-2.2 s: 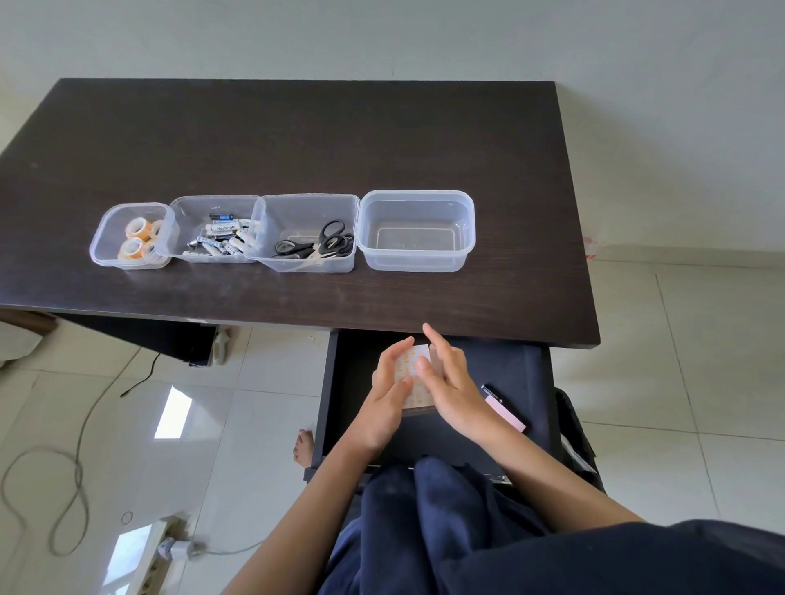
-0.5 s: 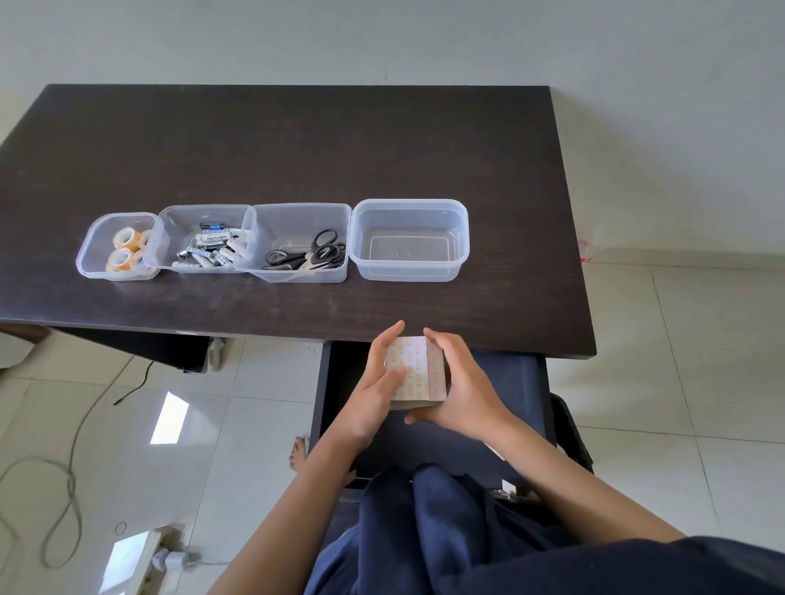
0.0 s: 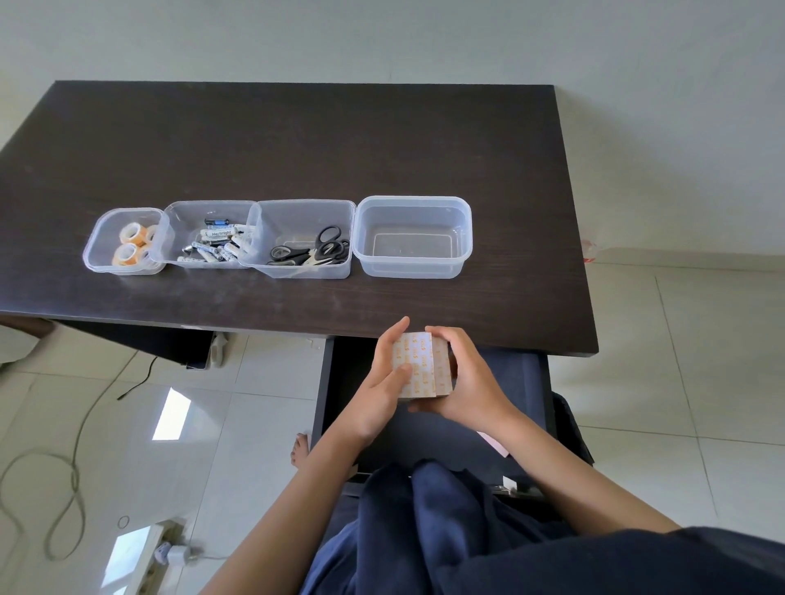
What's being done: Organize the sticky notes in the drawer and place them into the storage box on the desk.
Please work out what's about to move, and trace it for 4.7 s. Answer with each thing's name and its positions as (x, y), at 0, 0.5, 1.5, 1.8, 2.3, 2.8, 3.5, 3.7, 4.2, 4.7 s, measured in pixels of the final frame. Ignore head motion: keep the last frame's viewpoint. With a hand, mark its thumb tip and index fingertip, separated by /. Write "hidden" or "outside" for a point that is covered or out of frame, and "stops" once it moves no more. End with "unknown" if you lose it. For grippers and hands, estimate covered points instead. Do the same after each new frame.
stack of patterned sticky notes: (422, 366) (420, 361) (414, 363) (413, 364) (410, 359) (415, 355) (405, 373) (407, 381) (410, 382) (419, 382)
pink sticky note pad: (493, 443) (493, 443) (493, 443) (493, 443) (493, 443) (493, 443) (493, 443) (490, 434) (492, 438) (490, 377)
left hand: (414, 367)/(413, 320) (414, 363)/(409, 315) (404, 361)/(389, 312) (401, 363)/(377, 319) (399, 357)/(380, 318) (403, 354)/(406, 315) (394, 373)/(400, 338) (396, 382)/(402, 347) (396, 381)/(403, 350) (408, 379)/(416, 347)
right hand: (405, 412)/(425, 331) (403, 402)/(438, 315) (404, 407)/(437, 309) (384, 409)/(430, 305) (388, 406)/(411, 313) (393, 401)/(414, 311) (469, 419)/(471, 390) (487, 439)/(480, 412) (483, 435)/(479, 418) (479, 367)/(482, 353)

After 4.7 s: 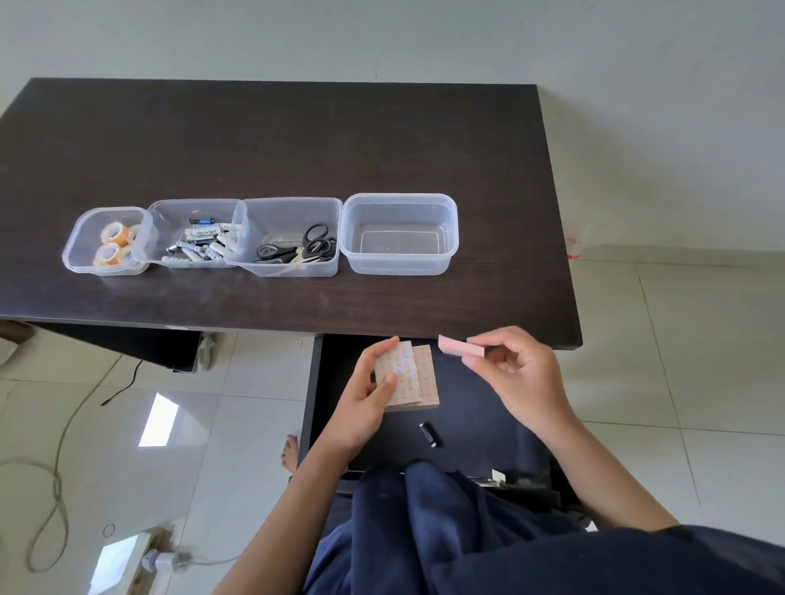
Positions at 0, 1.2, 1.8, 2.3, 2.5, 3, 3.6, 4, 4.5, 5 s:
stack of patterned sticky notes: (407, 377) (407, 368) (414, 362) (411, 361) (410, 361) (397, 368) (389, 358) (382, 269) (375, 215) (372, 234)
pink sticky note pad: (461, 347) (427, 359) (413, 359) (403, 362) (402, 361) (389, 368) (378, 354) (370, 251) (359, 195) (357, 220)
left hand: (397, 374)/(404, 342) (413, 363)/(400, 316) (388, 342)/(375, 310) (390, 343)/(373, 310) (386, 341)/(371, 309) (391, 369)/(368, 320) (385, 356)/(381, 323) (379, 269)/(378, 235) (363, 240)/(343, 187) (364, 259)/(349, 194)
right hand: (466, 360)/(469, 346) (417, 369)/(443, 314) (398, 388)/(434, 315) (390, 402)/(421, 321) (387, 402)/(416, 323) (377, 409)/(403, 328) (389, 352)/(401, 301) (382, 269)/(391, 232) (372, 210)/(380, 185) (361, 234)/(375, 214)

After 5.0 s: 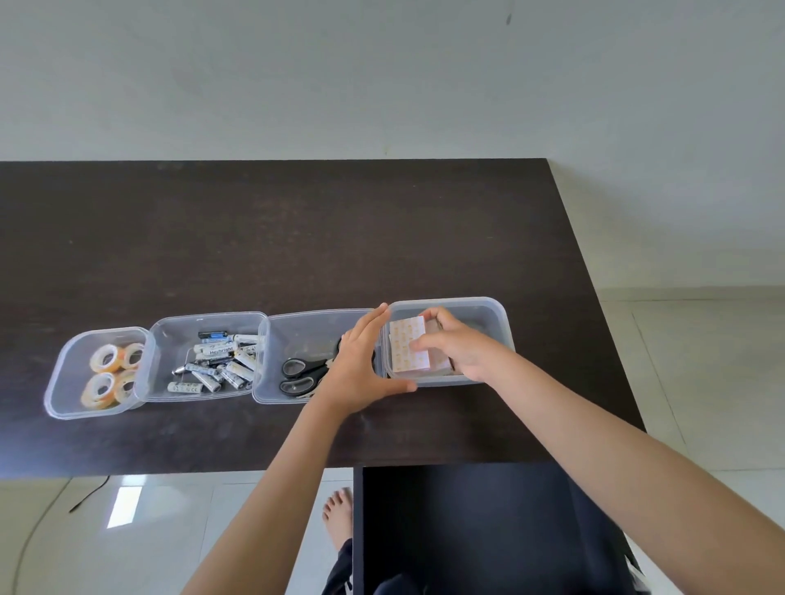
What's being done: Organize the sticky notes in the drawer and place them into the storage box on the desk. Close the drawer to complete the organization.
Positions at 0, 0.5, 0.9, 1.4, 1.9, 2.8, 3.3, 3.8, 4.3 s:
left hand: (417, 385)/(390, 306) (417, 384)/(392, 306) (416, 382)/(390, 306) (418, 382)/(393, 308) (416, 382)/(392, 309) (416, 382)/(392, 307) (419, 381)/(393, 309) (418, 579)/(375, 529) outside/(362, 551)
right hand: (406, 348)/(414, 319) (407, 344)/(437, 314) (426, 356)/(436, 339) (425, 366)/(427, 338) (419, 353)/(434, 319) (410, 355)/(413, 327) (437, 349)/(438, 325) (454, 567)/(444, 551) outside/(425, 585)

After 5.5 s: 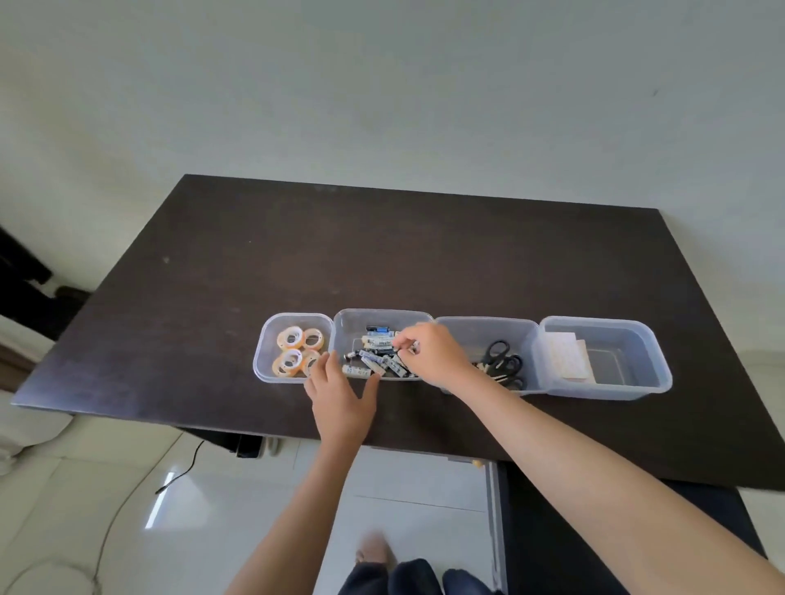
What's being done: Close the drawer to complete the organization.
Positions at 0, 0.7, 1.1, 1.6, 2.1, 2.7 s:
black desk drawer: (607, 540) (607, 540) (607, 540) (624, 551) (614, 516) (581, 470)
left hand: (376, 374)/(336, 352) (457, 475)/(427, 441) outside outside (571, 577)/(514, 520) (541, 466)/(507, 423)
right hand: (404, 348)/(392, 344) (531, 508)/(524, 498) outside outside (626, 589)/outside (596, 470)/(629, 460)

